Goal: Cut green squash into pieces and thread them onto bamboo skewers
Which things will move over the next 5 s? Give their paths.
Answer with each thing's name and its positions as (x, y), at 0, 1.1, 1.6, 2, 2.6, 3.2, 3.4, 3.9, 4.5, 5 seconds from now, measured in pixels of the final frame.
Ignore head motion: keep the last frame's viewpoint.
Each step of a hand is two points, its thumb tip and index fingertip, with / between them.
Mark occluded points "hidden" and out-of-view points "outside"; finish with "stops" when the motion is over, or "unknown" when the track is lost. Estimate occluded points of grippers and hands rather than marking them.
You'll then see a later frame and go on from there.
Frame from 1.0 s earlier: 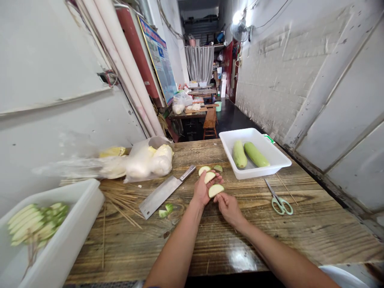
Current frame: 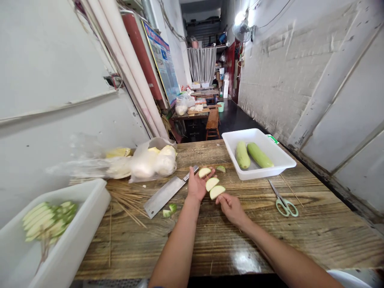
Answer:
bamboo skewer with squash slices: (212, 184) (258, 162) (252, 162) (242, 164) (210, 185) (208, 190) stops
small squash slice: (221, 169) (222, 169) (220, 173) (216, 171) (205, 171) (194, 171) stops
left hand: (192, 167)/(207, 168) (226, 172)/(220, 165) (222, 176)/(222, 170) (217, 174)/(215, 165) unknown
right hand: (220, 197)/(218, 205) (254, 179)/(246, 181) (250, 179)/(243, 181) (242, 181)/(237, 185) (217, 199)/(215, 207) (217, 203)/(216, 213) stops

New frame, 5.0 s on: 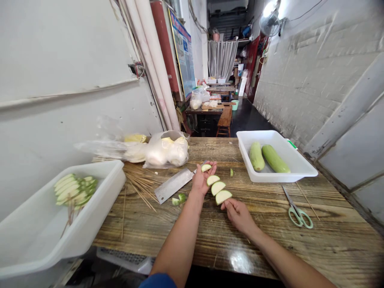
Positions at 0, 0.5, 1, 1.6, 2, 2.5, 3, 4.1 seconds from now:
bamboo skewer with squash slices: (218, 187) (218, 188) (219, 187) (220, 187) (220, 187) (221, 186) (221, 186) (223, 174)
small squash slice: (206, 167) (208, 168) (210, 169) (211, 169) (212, 170) (213, 170) (214, 170) (217, 161)
left hand: (199, 164)/(208, 162) (201, 164)/(210, 163) (203, 164)/(212, 164) (206, 165)/(214, 165) (207, 166)/(215, 166) (208, 165)/(216, 166) (210, 166)/(217, 166) (221, 170)/(223, 167)
right hand: (225, 201)/(223, 211) (225, 201)/(222, 211) (225, 201)/(223, 211) (226, 202)/(224, 211) (226, 201)/(224, 211) (227, 201)/(224, 211) (227, 201)/(224, 211) (228, 192)/(226, 198)

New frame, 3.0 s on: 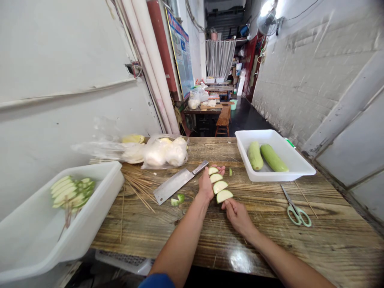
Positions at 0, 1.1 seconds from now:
bamboo skewer with squash slices: (220, 186) (222, 174)
small squash slice: (213, 170) (216, 160)
left hand: (208, 167)/(216, 166) (220, 170)/(221, 167)
right hand: (226, 201)/(223, 211) (227, 192)/(225, 198)

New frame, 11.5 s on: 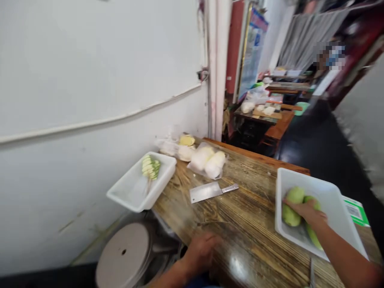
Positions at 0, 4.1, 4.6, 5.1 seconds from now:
green squash: hidden (208, 221) (215, 215) (218, 214)

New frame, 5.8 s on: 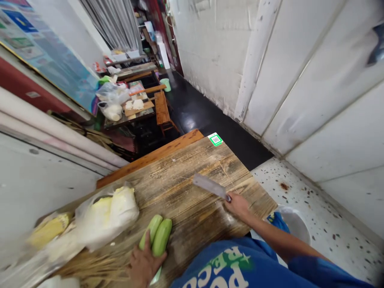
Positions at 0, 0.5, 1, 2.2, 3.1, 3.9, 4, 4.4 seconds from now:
pale green squash: (151, 231) (157, 207) (150, 200) (148, 205) stops
green squash: (161, 238) (167, 212) (160, 203) (168, 213) (189, 205) (187, 200) stops
steel cleaver: (211, 187) (242, 188) (225, 200) (218, 194) (205, 191) (190, 193) stops
left hand: (162, 249)/(146, 232) (169, 222)/(152, 207) (163, 215)/(151, 194) (169, 214)/(170, 204) (187, 208)/(187, 198) (190, 204)/(173, 200) stops
right hand: (226, 200)/(227, 200) (249, 211)/(249, 212) (231, 220)/(233, 222) (225, 212)/(226, 211) (215, 201)/(216, 200) (202, 200)/(202, 200) stops

